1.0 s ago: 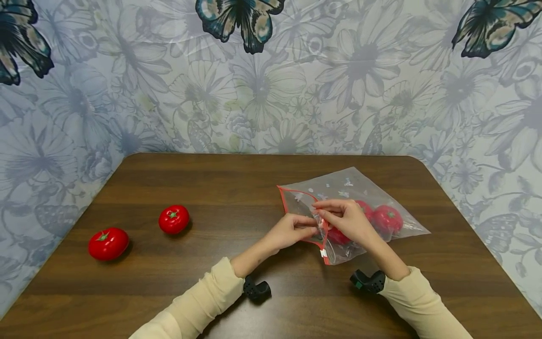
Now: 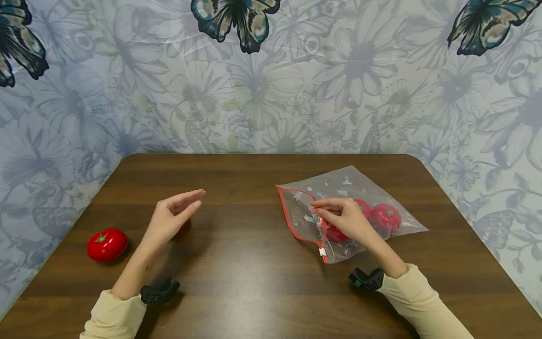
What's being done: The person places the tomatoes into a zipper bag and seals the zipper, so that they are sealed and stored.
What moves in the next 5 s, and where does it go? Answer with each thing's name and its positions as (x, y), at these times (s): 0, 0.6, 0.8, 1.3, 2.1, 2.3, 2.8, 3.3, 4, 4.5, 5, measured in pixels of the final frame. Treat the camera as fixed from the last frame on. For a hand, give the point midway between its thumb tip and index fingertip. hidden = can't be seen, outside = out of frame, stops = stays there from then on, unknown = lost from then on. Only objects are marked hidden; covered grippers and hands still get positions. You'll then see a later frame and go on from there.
small red tomato: (179, 223) (179, 223) (179, 223) (172, 219) (181, 216) (189, 212) (212, 204) (245, 199) (287, 209) (303, 220) (307, 223)
left hand: (199, 197) (166, 198) (169, 200) (173, 215) (183, 213) (189, 209) (214, 201) (249, 198) (288, 208) (305, 219) (308, 221)

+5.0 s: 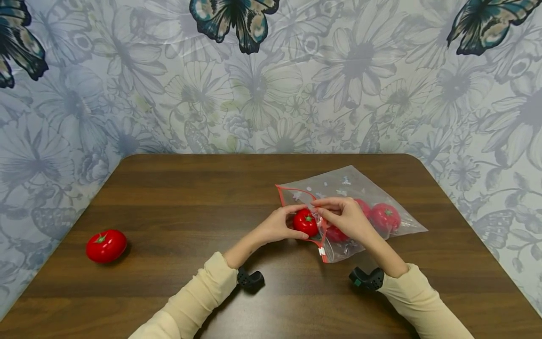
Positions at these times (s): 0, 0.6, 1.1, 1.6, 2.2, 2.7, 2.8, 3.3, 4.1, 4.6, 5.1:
small red tomato: (307, 223) (307, 225) (319, 225) (329, 228) stops
left hand: (308, 221) (298, 222) (311, 224) (317, 227) (287, 210) (221, 199) (208, 199) (139, 207) (106, 234) (105, 242) (108, 240)

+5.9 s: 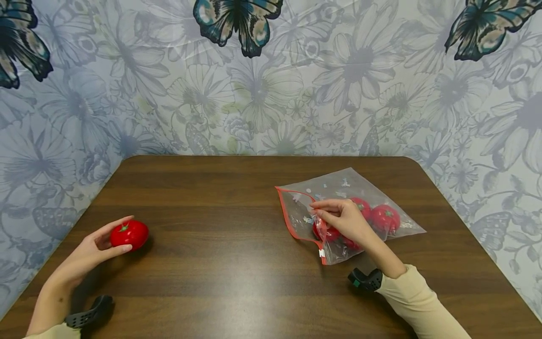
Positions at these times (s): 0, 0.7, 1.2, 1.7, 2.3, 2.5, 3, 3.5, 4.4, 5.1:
large red tomato: (129, 235) (146, 220) (172, 214) (216, 213) (269, 214) (282, 216) (299, 221) (299, 222) (308, 217) (324, 220)
left hand: (127, 232) (144, 217) (171, 211) (216, 211) (271, 211) (283, 214) (301, 220) (295, 219) (301, 213) (307, 216)

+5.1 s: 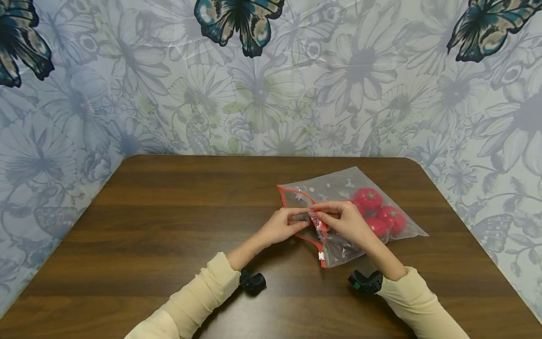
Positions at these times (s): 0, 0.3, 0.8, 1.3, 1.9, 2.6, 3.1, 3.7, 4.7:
clear zipper bag with red seal: (349, 215) (350, 215) (350, 216) (349, 217) (332, 227) (330, 231) (323, 237) (307, 222) (296, 228)
small red tomato: (356, 209) (356, 209) (356, 209) (356, 210) (342, 226) (336, 231) (326, 237) (309, 231) (286, 250)
large red tomato: (324, 220) (326, 221) (326, 221) (324, 220) (313, 224) (309, 228) (296, 222) (271, 234) (246, 233)
red tomato: (376, 229) (376, 229) (376, 229) (375, 232) (357, 247) (353, 254) (329, 264) (291, 256) (247, 261)
red tomato: (391, 220) (391, 220) (391, 220) (393, 224) (381, 246) (370, 259) (362, 269) (321, 272) (267, 281)
red tomato: (368, 201) (368, 201) (368, 201) (376, 204) (373, 211) (371, 218) (358, 242) (343, 250) (310, 285)
left hand: (308, 217) (298, 240) (332, 271) (327, 276) (304, 291) (298, 295) (257, 271) (226, 222) (194, 183)
right hand: (314, 212) (315, 213) (314, 213) (312, 213) (304, 197) (267, 192) (289, 168) (343, 144) (405, 170)

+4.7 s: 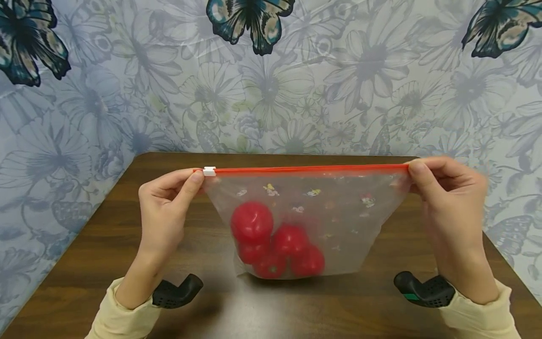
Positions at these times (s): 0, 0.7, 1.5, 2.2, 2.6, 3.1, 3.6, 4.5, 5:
clear zipper bag with red seal: (301, 219) (306, 224) (294, 220) (284, 221) (282, 222) (280, 222) (281, 222) (281, 224) (270, 228)
small red tomato: (290, 241) (298, 247) (285, 242) (281, 235) (282, 235) (281, 236) (282, 236) (281, 237) (272, 241)
large red tomato: (252, 223) (262, 234) (256, 229) (268, 231) (267, 230) (265, 229) (266, 229) (264, 231) (253, 233)
red tomato: (252, 250) (262, 261) (251, 254) (241, 245) (240, 244) (239, 244) (240, 245) (240, 246) (228, 248)
red tomato: (270, 265) (277, 274) (266, 266) (258, 264) (256, 262) (256, 264) (257, 263) (257, 263) (245, 267)
red tomato: (307, 261) (315, 266) (302, 261) (298, 259) (296, 260) (295, 261) (296, 260) (297, 262) (285, 266)
left hand: (204, 174) (227, 188) (221, 185) (212, 180) (208, 179) (205, 178) (205, 178) (200, 180) (190, 183)

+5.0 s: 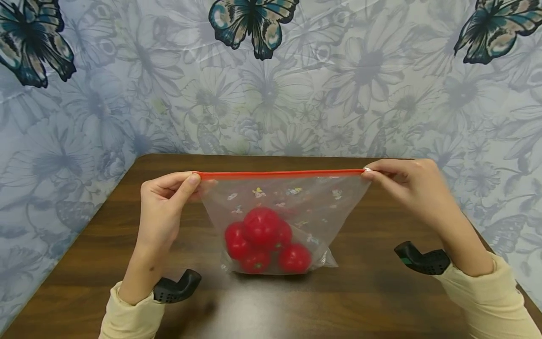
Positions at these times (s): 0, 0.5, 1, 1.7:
clear zipper bag with red seal: (279, 220) (289, 218) (308, 231) (302, 232)
small red tomato: (280, 234) (282, 236) (293, 245) (291, 235)
large red tomato: (262, 227) (265, 217) (288, 214) (283, 200)
red tomato: (238, 241) (245, 229) (269, 227) (266, 216)
red tomato: (255, 260) (256, 259) (263, 255) (263, 245)
red tomato: (295, 259) (295, 265) (294, 277) (294, 267)
left hand: (199, 177) (227, 262) (238, 249) (222, 245)
right hand: (366, 176) (360, 176) (365, 179) (365, 202)

